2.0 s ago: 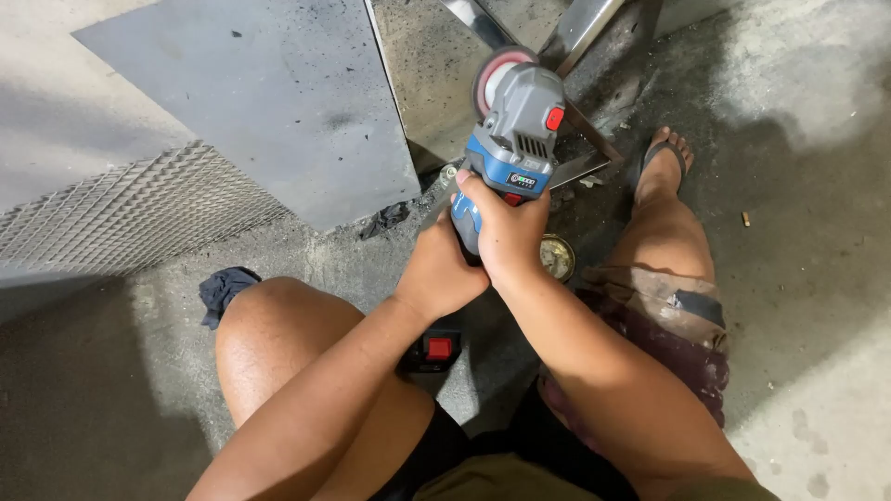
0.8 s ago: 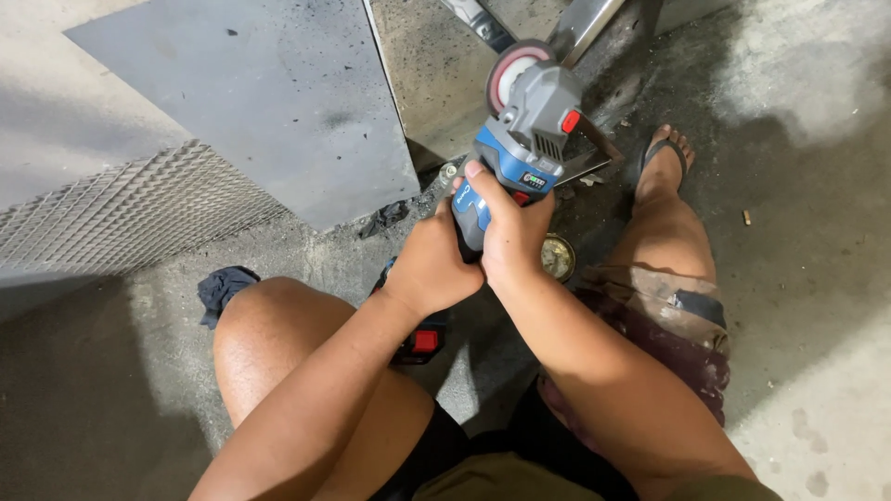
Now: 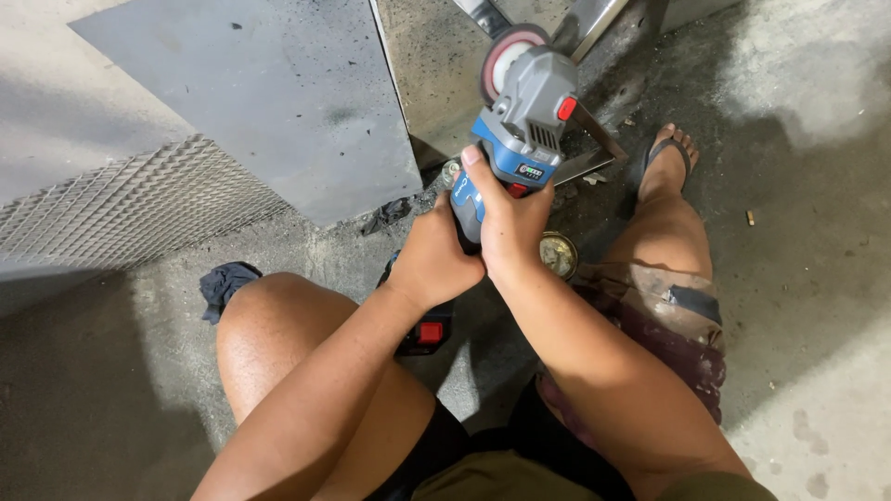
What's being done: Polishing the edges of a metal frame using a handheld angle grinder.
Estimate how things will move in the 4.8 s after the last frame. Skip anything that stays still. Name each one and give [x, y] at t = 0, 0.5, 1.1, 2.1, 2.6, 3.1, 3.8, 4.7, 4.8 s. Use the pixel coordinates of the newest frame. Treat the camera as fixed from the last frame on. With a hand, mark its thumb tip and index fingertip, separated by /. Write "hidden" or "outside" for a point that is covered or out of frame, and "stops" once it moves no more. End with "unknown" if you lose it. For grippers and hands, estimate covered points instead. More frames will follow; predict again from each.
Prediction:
blue and gray cordless angle grinder: [504, 161] [498, 157] [494, 158] [504, 157] [506, 154] [497, 144] [494, 144] [486, 138] [481, 136]
left hand: [484, 247]/[458, 202] [492, 243]/[457, 192] [488, 243]/[457, 198] [484, 251]/[460, 201] [483, 249]/[456, 201] [484, 250]/[457, 193] [484, 247]/[458, 199] [474, 241]/[443, 188] [477, 234]/[446, 189]
right hand: [468, 149]/[502, 140] [454, 149]/[491, 135] [446, 154]/[488, 133] [468, 147]/[497, 143] [471, 143]/[504, 138] [447, 145]/[492, 123] [440, 145]/[482, 126] [435, 138]/[476, 119] [425, 144]/[470, 117]

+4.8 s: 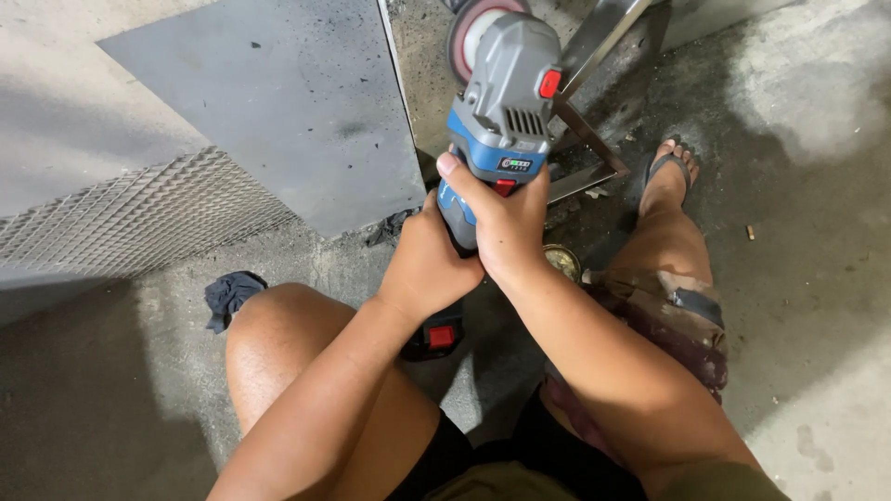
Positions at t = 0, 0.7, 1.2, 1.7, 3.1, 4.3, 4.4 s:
blue and gray cordless angle grinder: [489, 150] [527, 166] [521, 172] [508, 162] [503, 167] stops
left hand: [483, 245]/[453, 200] [516, 251]/[480, 202] [512, 256]/[476, 208] [517, 256]/[475, 209] [525, 256]/[477, 208] [517, 247]/[477, 209] [515, 253]/[477, 217]
right hand: [436, 157]/[479, 132] [479, 167]/[512, 159] [476, 171]/[508, 161] [459, 168]/[510, 134] [449, 178]/[498, 144] [443, 180]/[492, 142] [445, 181]/[497, 147]

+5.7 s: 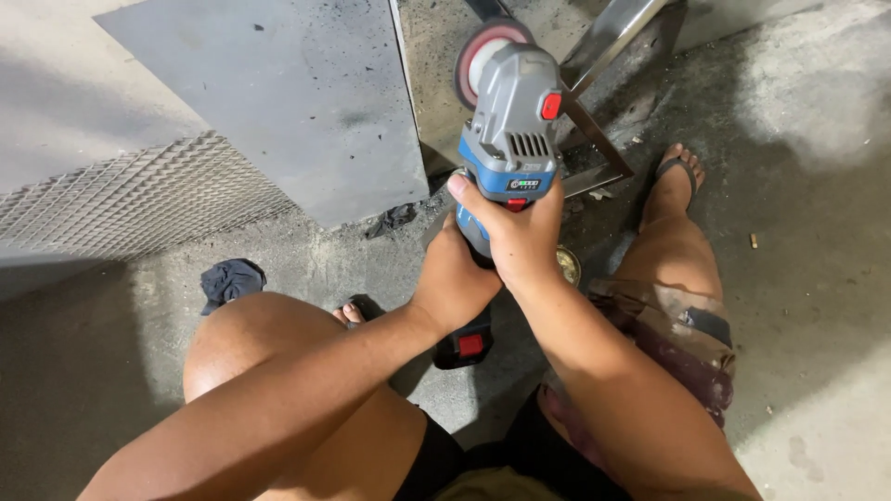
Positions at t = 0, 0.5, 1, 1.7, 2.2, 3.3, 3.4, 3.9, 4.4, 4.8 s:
blue and gray cordless angle grinder: [500, 171] [501, 172] [496, 179] [496, 172] [474, 148] [470, 148] [472, 153] [486, 164] [498, 176] [495, 169]
left hand: [516, 254]/[479, 218] [525, 257]/[478, 214] [511, 266]/[473, 230] [522, 255]/[480, 221] [518, 237]/[468, 194] [515, 240]/[467, 194] [515, 242]/[470, 197] [519, 252]/[475, 211] [525, 258]/[486, 222] [520, 250]/[477, 210]
right hand: [442, 187]/[494, 144] [443, 183]/[492, 151] [445, 187]/[493, 156] [441, 185]/[494, 145] [410, 169]/[476, 109] [406, 167]/[469, 113] [410, 171]/[473, 117] [435, 179]/[492, 136] [448, 183]/[497, 152] [442, 185]/[490, 145]

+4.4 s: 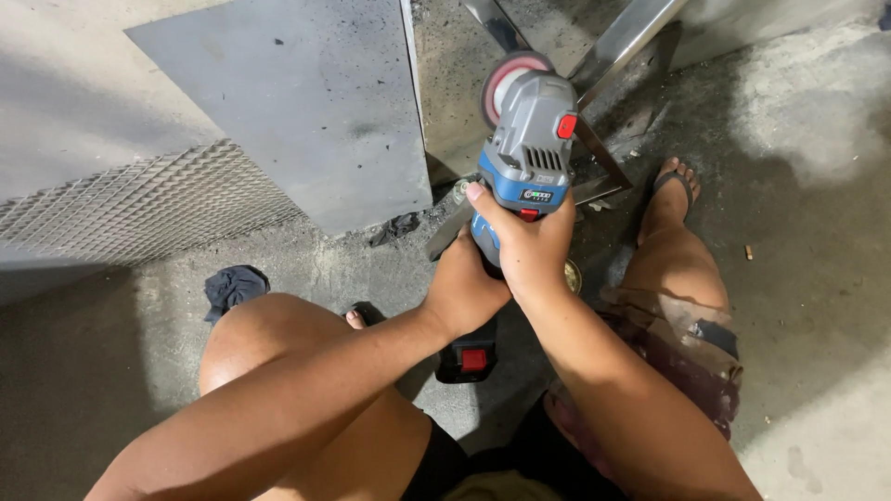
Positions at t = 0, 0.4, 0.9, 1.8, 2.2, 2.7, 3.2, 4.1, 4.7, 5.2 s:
left hand: [538, 265]/[498, 229] [531, 257]/[490, 217] [527, 263]/[490, 221] [514, 273]/[486, 232] [515, 264]/[482, 222] [516, 259]/[479, 216] [508, 260]/[476, 221] [509, 256]/[476, 216] [510, 255]/[476, 214] [507, 262]/[476, 218]
right hand: [465, 190]/[511, 161] [459, 192]/[506, 155] [461, 187]/[511, 155] [469, 183]/[518, 157] [471, 175]/[521, 152] [479, 173]/[518, 158] [481, 174]/[511, 161] [483, 168]/[518, 155] [471, 174]/[516, 149] [468, 179]/[517, 149]

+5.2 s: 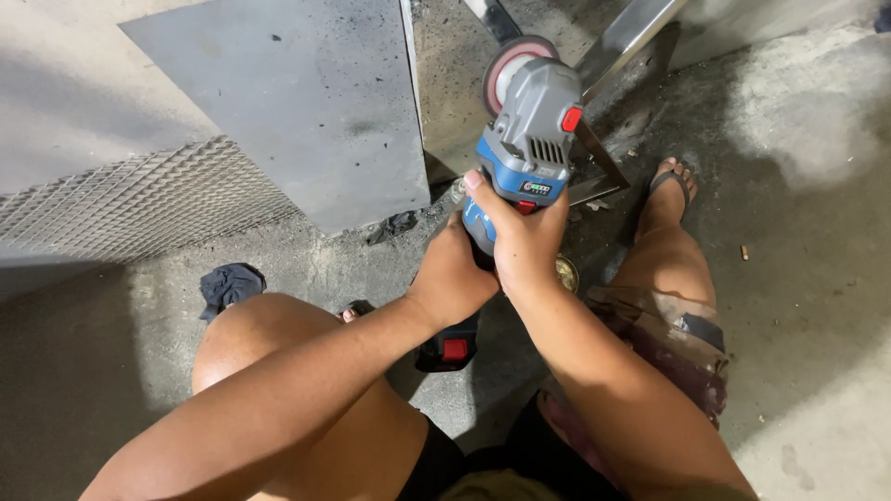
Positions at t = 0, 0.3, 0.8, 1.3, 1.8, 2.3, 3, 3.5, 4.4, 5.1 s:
blue and gray cordless angle grinder: [511, 175] [501, 165] [508, 163] [480, 140] [483, 136] [496, 134] [495, 131] [490, 129] [480, 120] [501, 137]
left hand: [503, 263]/[472, 220] [509, 245]/[474, 202] [516, 256]/[475, 210] [512, 241]/[458, 186] [509, 243]/[457, 191] [508, 249]/[466, 200] [498, 246]/[445, 190] [499, 238]/[442, 183] [509, 226]/[457, 176] [508, 242]/[460, 187]
right hand: [465, 180]/[513, 151] [444, 175]/[499, 131] [451, 173]/[501, 136] [429, 157]/[456, 114] [417, 153]/[467, 110] [432, 148]/[491, 108] [429, 133]/[486, 108] [420, 136]/[472, 100] [425, 137]/[458, 92] [436, 149]/[497, 112]

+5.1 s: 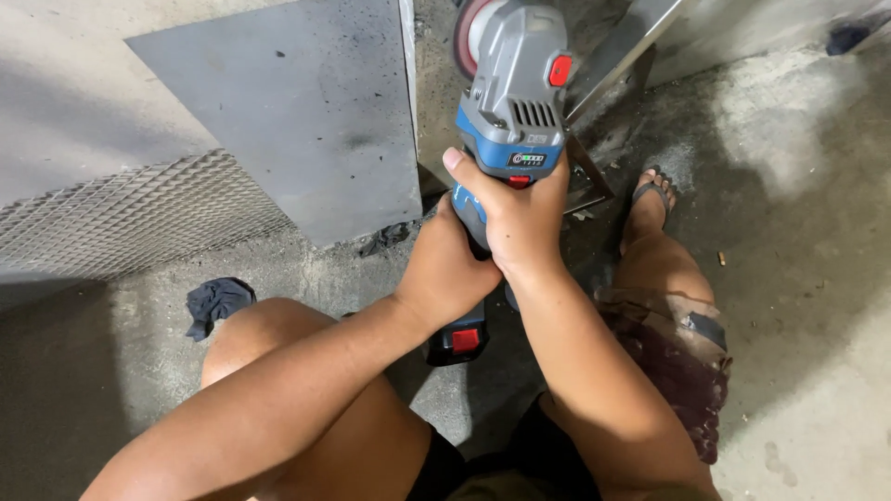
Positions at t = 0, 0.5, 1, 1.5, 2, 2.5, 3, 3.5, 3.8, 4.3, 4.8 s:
blue and gray cordless angle grinder: [500, 147] [509, 170] [511, 176] [505, 179] [516, 180] [519, 180] [540, 180] [528, 173] [518, 179] stops
left hand: [507, 244]/[459, 195] [494, 264]/[456, 218] [503, 267]/[459, 224] [501, 266]/[460, 232] [501, 264]/[465, 227] [497, 260]/[461, 221] [507, 287]/[485, 226] [500, 277]/[477, 232] [493, 277]/[469, 230] [502, 269]/[468, 223] [496, 271]/[461, 225]
right hand: [442, 158]/[497, 125] [460, 166]/[507, 150] [467, 170]/[505, 158] [463, 179]/[503, 164] [482, 173]/[509, 166] [487, 169]/[512, 168] [509, 171]/[526, 168] [495, 164]/[517, 163] [487, 168]/[511, 166] [483, 168]/[508, 159] [487, 164]/[508, 158]

